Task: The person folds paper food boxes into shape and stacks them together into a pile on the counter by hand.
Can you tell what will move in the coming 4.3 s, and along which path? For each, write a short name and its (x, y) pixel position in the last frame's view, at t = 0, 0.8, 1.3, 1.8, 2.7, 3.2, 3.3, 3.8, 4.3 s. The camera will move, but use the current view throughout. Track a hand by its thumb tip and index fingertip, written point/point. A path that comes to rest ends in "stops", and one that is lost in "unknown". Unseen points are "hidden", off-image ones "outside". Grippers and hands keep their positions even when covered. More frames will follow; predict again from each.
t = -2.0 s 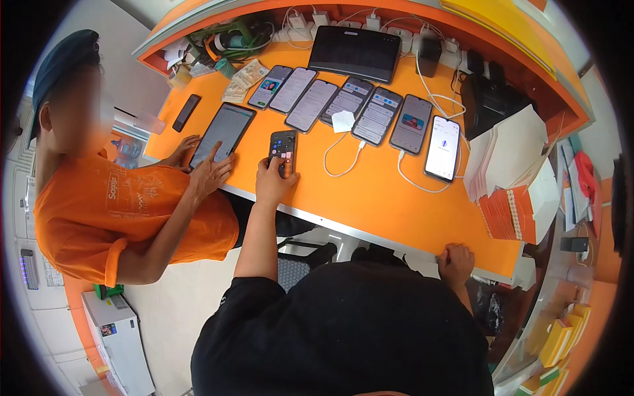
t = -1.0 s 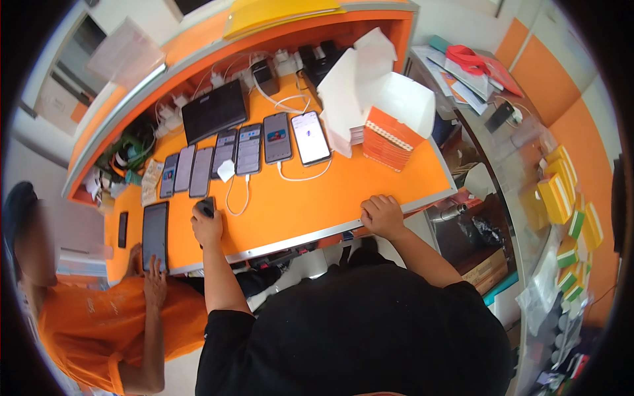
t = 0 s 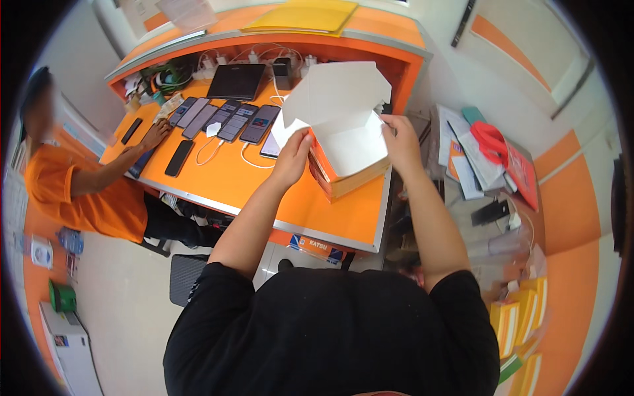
stack of nested paper food boxes: (347, 148) (347, 147) (357, 148) (355, 153) (362, 154) (361, 153) (364, 154) (370, 158) (354, 155)
left hand: (311, 137)/(311, 128) (335, 191)/(339, 166) (332, 198)/(341, 174) (347, 194)/(354, 171) (330, 177)/(339, 165) (319, 173)/(334, 165) (320, 174)/(335, 166) (328, 192)/(337, 176) (339, 161)/(330, 134)
right hand: (385, 124)/(383, 114) (348, 167)/(346, 148) (353, 174)/(353, 153) (345, 155)/(351, 144) (345, 161)/(343, 153) (345, 166)/(342, 160) (344, 167)/(340, 161) (347, 178)/(344, 157) (392, 155)/(399, 158)

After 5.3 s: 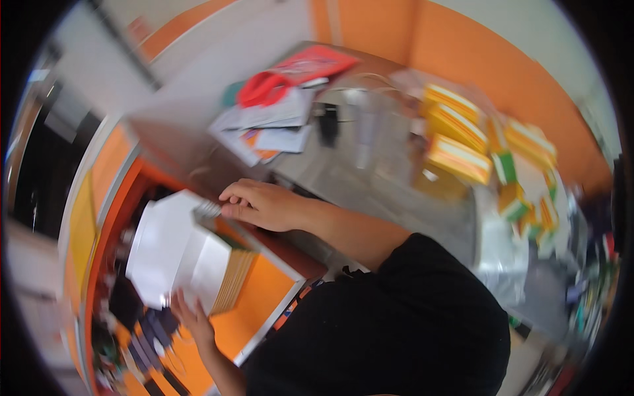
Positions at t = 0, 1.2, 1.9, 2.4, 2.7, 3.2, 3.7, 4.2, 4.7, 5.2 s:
stack of nested paper food boxes: (198, 262) (202, 278) (200, 269) (213, 285) (220, 289) (219, 291) (216, 284) (214, 285) (221, 291) (221, 288)
orange and white paper food box: (454, 107) (271, 139) (188, 256) (189, 296) (196, 269) (201, 268) (202, 270) (206, 286) (200, 270) (196, 265)
left hand: (196, 297)/(178, 287) (229, 307)/(207, 293) (233, 298)/(207, 279) (239, 300)/(223, 288) (242, 299)/(232, 291) (239, 297)/(227, 292) (242, 299)/(230, 294) (247, 299)/(232, 292) (250, 300)/(235, 291) (253, 296)/(242, 282)
right hand: (226, 210)/(227, 200) (353, 170)/(351, 155) (221, 273)/(220, 264) (192, 303)/(182, 281) (211, 279)/(196, 262) (242, 278)/(232, 268) (235, 281)/(227, 264) (239, 294)/(232, 275) (236, 275)/(228, 266) (234, 274)/(227, 267)

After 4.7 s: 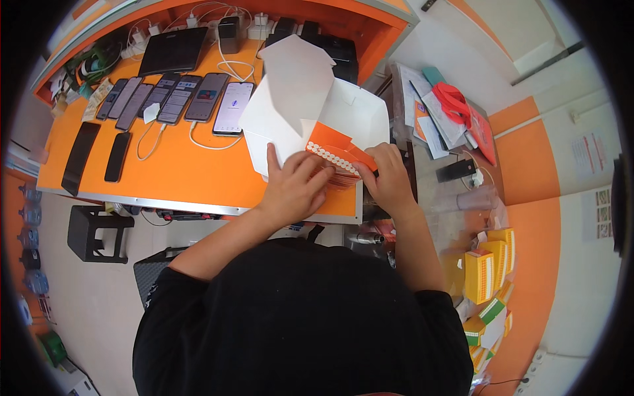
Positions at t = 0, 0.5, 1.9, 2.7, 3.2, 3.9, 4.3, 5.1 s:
stack of nested paper food boxes: (312, 153) (314, 152) (304, 127) (320, 123) (326, 116) (315, 127) (320, 125) (336, 140)
orange and white paper food box: (339, 124) (340, 116) (321, 102) (329, 112) (336, 105) (317, 116) (324, 112) (333, 128)
orange and white paper food box: hidden hidden hidden hidden hidden hidden (522, 251) (504, 261)
left hand: (321, 188)/(329, 169) (326, 188)/(340, 171) (309, 175)/(320, 158) (296, 173)/(305, 150) (318, 160)/(304, 125) (276, 116)/(270, 101) (262, 130)/(258, 107) (318, 201)/(328, 167)
right hand: (356, 164)/(365, 152) (353, 160)/(360, 151) (321, 150)/(299, 128) (308, 161)/(301, 126) (382, 89)/(383, 80) (356, 102)/(359, 111) (404, 112)/(405, 112) (501, 227)/(509, 233)

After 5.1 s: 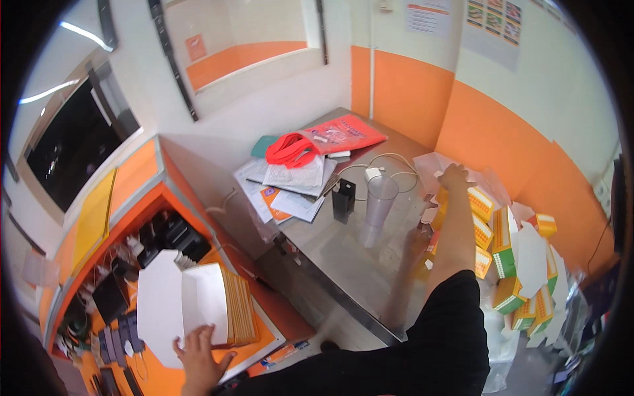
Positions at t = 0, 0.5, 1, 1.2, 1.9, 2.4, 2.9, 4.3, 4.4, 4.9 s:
stack of nested paper food boxes: (203, 307) (200, 307) (198, 315) (198, 321) (201, 330) (196, 333) (194, 328) (208, 314) (209, 309) (212, 298)
orange and white paper food box: (474, 198) (207, 187) (166, 321) (182, 321) (176, 314) (179, 311) (169, 309) (174, 310) (181, 304) (181, 307)
left hand: (231, 351)/(212, 329) (209, 338)/(212, 328) (218, 338)/(220, 324) (224, 340)/(220, 328) (234, 345)/(225, 334) (231, 346)/(225, 335) (221, 346)/(214, 336) (201, 336)/(186, 324) (204, 332)/(190, 321) (167, 308)/(160, 306)
right hand: (441, 176)/(455, 167) (304, 167)/(307, 153) (223, 297)/(224, 291) (236, 316)/(233, 309) (232, 319)/(226, 313) (233, 324)/(227, 319) (203, 333)/(191, 328) (190, 242)/(187, 228) (195, 245)/(193, 234) (217, 251)/(220, 243)

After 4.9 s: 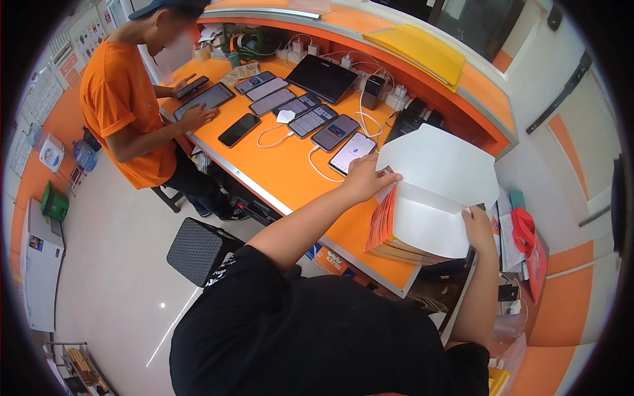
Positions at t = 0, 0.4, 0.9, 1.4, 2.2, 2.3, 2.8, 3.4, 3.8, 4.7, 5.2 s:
stack of nested paper food boxes: (421, 218) (414, 216) (421, 218) (413, 217) (405, 202) (400, 196) (389, 193) (387, 208) (394, 210) (397, 216) (393, 210)
orange and white paper food box: (431, 206) (420, 202) (428, 209) (417, 207) (412, 190) (408, 185) (396, 180) hidden hidden hidden hidden
orange and white paper food box: hidden hidden hidden hidden outside outside outside (448, 201) (446, 185) (435, 191) (439, 188)
left hand: (400, 175)/(389, 160) (393, 176)/(388, 177) (400, 193)/(395, 179) (385, 195)/(386, 176) (384, 192)/(385, 161) (381, 194)/(378, 165) (346, 156)/(364, 152) (384, 226)/(392, 209) (394, 225)/(398, 210) (393, 232)/(400, 225) (396, 236)/(408, 229)
right hand: (462, 211)/(464, 208) (457, 199)/(457, 204) (461, 218)/(462, 210) (442, 225)/(461, 210) (466, 247)/(486, 239) (504, 295)/(514, 293) outside (472, 236)/(461, 231) (434, 218)/(439, 201) (425, 234)/(436, 228) (425, 224)/(438, 224)

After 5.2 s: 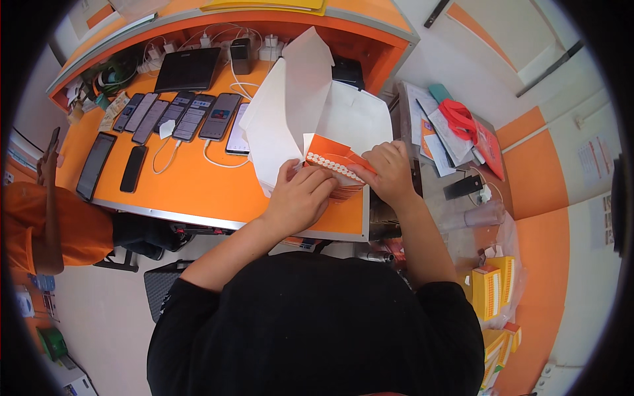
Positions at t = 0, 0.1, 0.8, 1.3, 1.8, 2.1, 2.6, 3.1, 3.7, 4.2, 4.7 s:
stack of nested paper food boxes: (307, 168) (304, 166) (317, 150) (324, 158) (329, 164) (321, 162) (317, 152) (318, 151) (298, 173) (285, 213) (285, 213)
orange and white paper food box: (339, 131) (337, 127) (343, 116) (342, 140) (351, 150) (349, 152) (329, 138) (324, 142) hidden hidden hidden
orange and white paper food box: (503, 280) (503, 280) (503, 280) (503, 280) (503, 280) (503, 280) (502, 274) (487, 246) (374, 109) (262, 138) (306, 146)
left hand: (323, 192)/(332, 180) (324, 192)/(333, 179) (308, 185)/(317, 172) (287, 155)/(289, 128) (306, 165)/(299, 134) (300, 186)/(295, 150) (275, 200)/(276, 176) (322, 212)/(308, 203) (282, 163)/(260, 129) (224, 150)/(241, 131) (270, 187)/(258, 149)
right hand: (347, 166)/(361, 160) (345, 165)/(360, 160) (315, 168)/(308, 153) (379, 135)/(377, 116) (377, 145)/(380, 122) (371, 167)/(382, 145) (512, 250)/(520, 256) (499, 252)/(503, 254) (391, 161)/(397, 159) (316, 215)/(311, 207) (389, 111)/(382, 94)

